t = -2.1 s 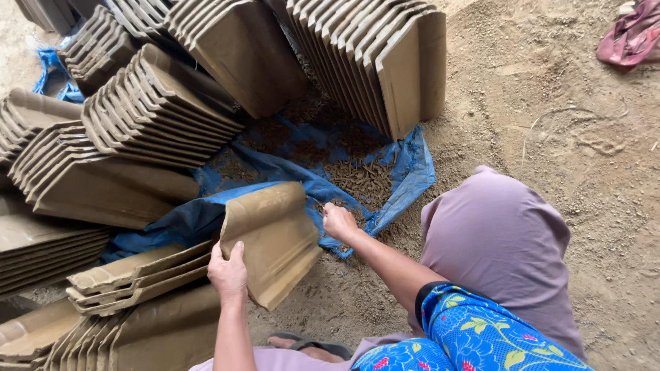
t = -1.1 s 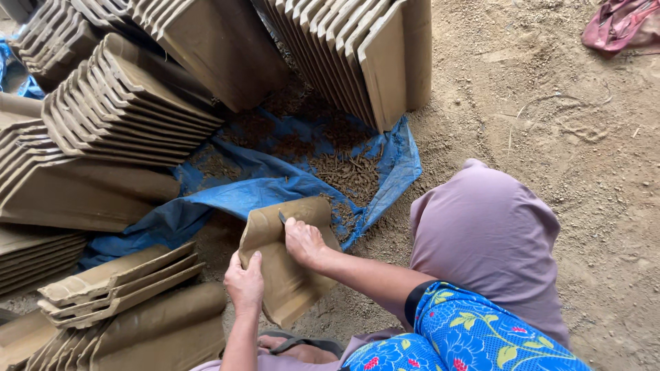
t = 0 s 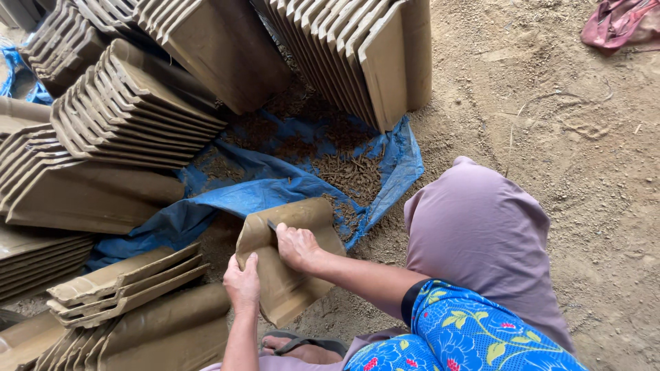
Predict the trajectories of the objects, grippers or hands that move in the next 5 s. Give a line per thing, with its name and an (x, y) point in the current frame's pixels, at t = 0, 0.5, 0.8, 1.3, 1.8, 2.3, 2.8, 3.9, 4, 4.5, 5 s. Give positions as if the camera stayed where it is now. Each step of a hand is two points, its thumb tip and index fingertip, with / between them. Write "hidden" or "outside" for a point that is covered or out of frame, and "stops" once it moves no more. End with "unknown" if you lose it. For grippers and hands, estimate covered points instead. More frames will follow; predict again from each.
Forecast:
unfired clay roof tile: (290, 258) (289, 257) (288, 259) (292, 260) (290, 259) (285, 244) (287, 237) (286, 229) (284, 227) (284, 230) (287, 239)
small trimming knife: (274, 228) (311, 212) (290, 217) (312, 211) (311, 219) (303, 212) (315, 209) (306, 204) (296, 204) (287, 209) (286, 211)
left hand: (252, 256)/(249, 254) (252, 254)/(250, 255) (254, 253)/(252, 255) (257, 260)/(242, 249) (253, 254)/(245, 247) (241, 240)/(236, 237) (238, 230)/(230, 228) (239, 221)/(227, 218) (239, 220)/(227, 216) (242, 222)/(230, 217) (246, 226)/(233, 217)
right hand: (287, 234)/(286, 235) (320, 222)/(317, 223) (300, 227)/(299, 228) (321, 216)/(318, 218) (321, 221)/(320, 225) (307, 211)/(314, 218) (314, 211)/(319, 218) (308, 205)/(316, 212) (298, 205)/(308, 214) (291, 211)/(301, 216) (287, 215)/(296, 219)

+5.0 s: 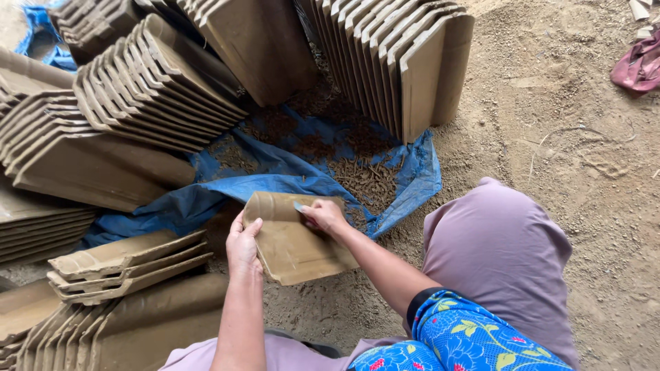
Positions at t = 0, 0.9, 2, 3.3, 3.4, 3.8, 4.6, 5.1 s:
unfired clay roof tile: (298, 237) (306, 251) (277, 224) (276, 226) (270, 225) (274, 225) (273, 229) (274, 235)
small trimming knife: (300, 208) (316, 208) hidden (336, 178) (315, 182) (289, 195) (248, 229) (301, 195)
left hand: (260, 218)/(247, 208) (276, 244)/(251, 220) (282, 225)/(272, 214) (246, 235)/(239, 227) (246, 235)/(238, 226) (257, 241)/(248, 227) (242, 245)/(241, 241) (248, 248)/(247, 243)
right hand: (301, 212)/(309, 218) (315, 205)/(318, 219) (286, 195)/(291, 196) (339, 184)/(338, 197) (314, 182)/(311, 200) (289, 192)/(289, 215) (243, 229)/(257, 251) (298, 192)/(298, 215)

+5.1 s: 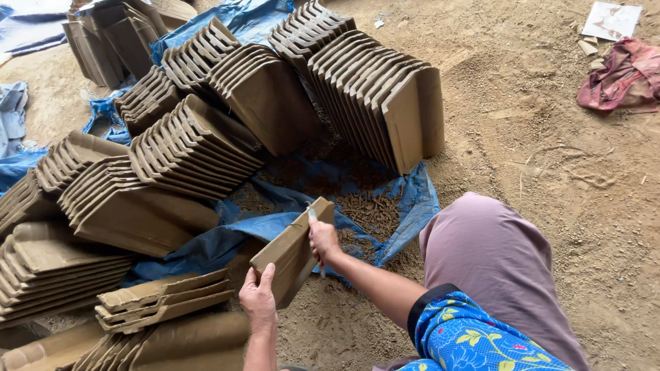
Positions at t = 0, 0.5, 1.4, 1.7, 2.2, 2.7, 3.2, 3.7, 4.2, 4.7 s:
unfired clay roof tile: (292, 254) (276, 262) (271, 267) (272, 266) (274, 264) (302, 256) (307, 248) (314, 224) stops
small trimming knife: (313, 218) (334, 219) (313, 224) (335, 221) (309, 237) (273, 259) (307, 199) (297, 245) (303, 233) (318, 208)
left hand: (269, 266)/(268, 263) (226, 277)/(214, 293) (217, 284)/(216, 290) (216, 287)/(214, 293) (217, 293)/(226, 295) (257, 254)/(273, 246) (297, 251)/(290, 246) (304, 238)/(296, 237) (303, 238)/(297, 234) (310, 237)/(302, 235)
right hand: (311, 216)/(311, 236) (333, 222)/(330, 224) (329, 230)/(324, 227) (341, 229)/(338, 225) (301, 225)/(310, 221) (281, 252)/(287, 254) (315, 214)/(319, 211) (311, 250)/(315, 249) (319, 232)/(320, 233) (332, 211)/(333, 212)

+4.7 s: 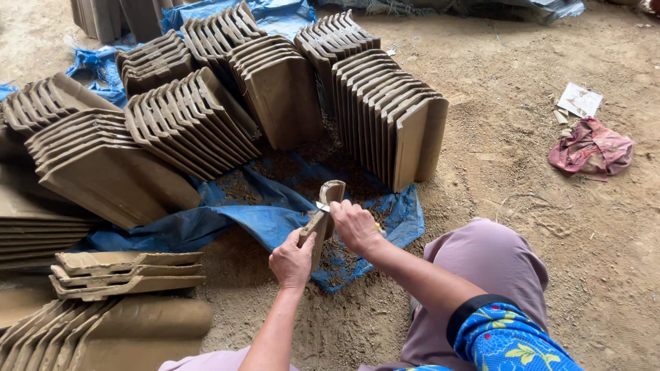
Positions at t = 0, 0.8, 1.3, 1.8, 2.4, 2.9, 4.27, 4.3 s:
unfired clay roof tile: (322, 222) (321, 216) (324, 218) (329, 220) (323, 220) (321, 224) (314, 240) (313, 239)
small trimming knife: (324, 207) (323, 206) (329, 198) (340, 188) (340, 184) (310, 230) (338, 216) (337, 218)
left hand: (313, 233)/(304, 231) (316, 234)/(307, 231) (322, 235)/(314, 232) (331, 241)/(323, 237) (315, 239)/(309, 228) (309, 240)/(297, 224) (307, 257)/(301, 240) (306, 256)/(299, 247)
right hand: (338, 212)/(338, 214) (340, 210)/(339, 210) (341, 201)/(341, 203) (352, 193)/(350, 193) (343, 184)/(348, 201) (311, 230)/(319, 250) (337, 220)/(333, 210) (335, 221)/(333, 212)

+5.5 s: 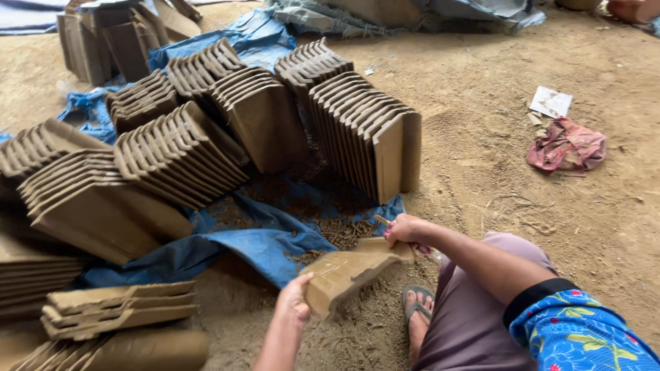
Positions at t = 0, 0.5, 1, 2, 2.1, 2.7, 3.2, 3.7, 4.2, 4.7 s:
unfired clay roof tile: (353, 271) (415, 203) (405, 173) (406, 166) stops
unfired clay roof tile: (121, 296) (121, 296) (121, 296) (121, 296) (121, 296) (126, 297) (142, 292) (189, 220) (296, 231) (300, 235)
small trimming knife: (385, 222) (458, 158) (443, 161) hidden hidden (126, 283) (146, 269) (185, 243) (306, 269) (303, 249)
left hand: (314, 272)/(313, 274) (386, 213)/(384, 221) (384, 180)/(384, 193) (217, 231)/(209, 227) (157, 258)/(151, 251) (71, 296)/(49, 304) (71, 285)/(53, 286) (70, 182)/(69, 171) (280, 205)/(282, 195) (304, 213)/(282, 197)
right hand: (389, 244)/(393, 242) (449, 182)/(451, 182) (437, 138)/(439, 143) (310, 220)/(307, 218) (275, 253)/(273, 250) (130, 295)/(132, 293) (146, 290)/(137, 283) (161, 248)/(153, 242) (292, 267)/(293, 265) (296, 219)/(298, 226)

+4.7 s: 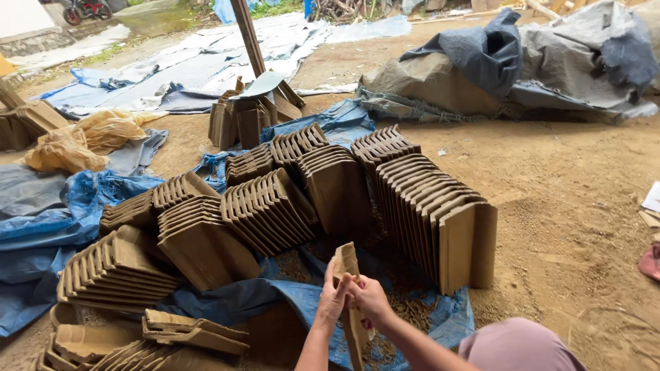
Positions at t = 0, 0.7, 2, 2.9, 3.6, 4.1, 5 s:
unfired clay roof tile: (351, 299) (347, 304) (354, 307) (357, 302) (337, 297) (334, 295) (339, 291)
small trimming knife: (345, 310) (347, 290) (354, 274) (367, 269) (338, 296) (346, 306) (345, 299)
left hand: (349, 275)/(335, 257) (345, 296)/(324, 274) (353, 306)/(336, 280) (359, 290)/(342, 273) (324, 281)/(310, 278) (322, 278)/(309, 276) (334, 279)/(317, 276)
right hand: (344, 280)/(344, 287) (359, 298)/(360, 298) (370, 282)/(366, 279) (366, 265)/(361, 276) (337, 300)/(339, 304) (344, 310)/(346, 315) (345, 303)/(347, 308)

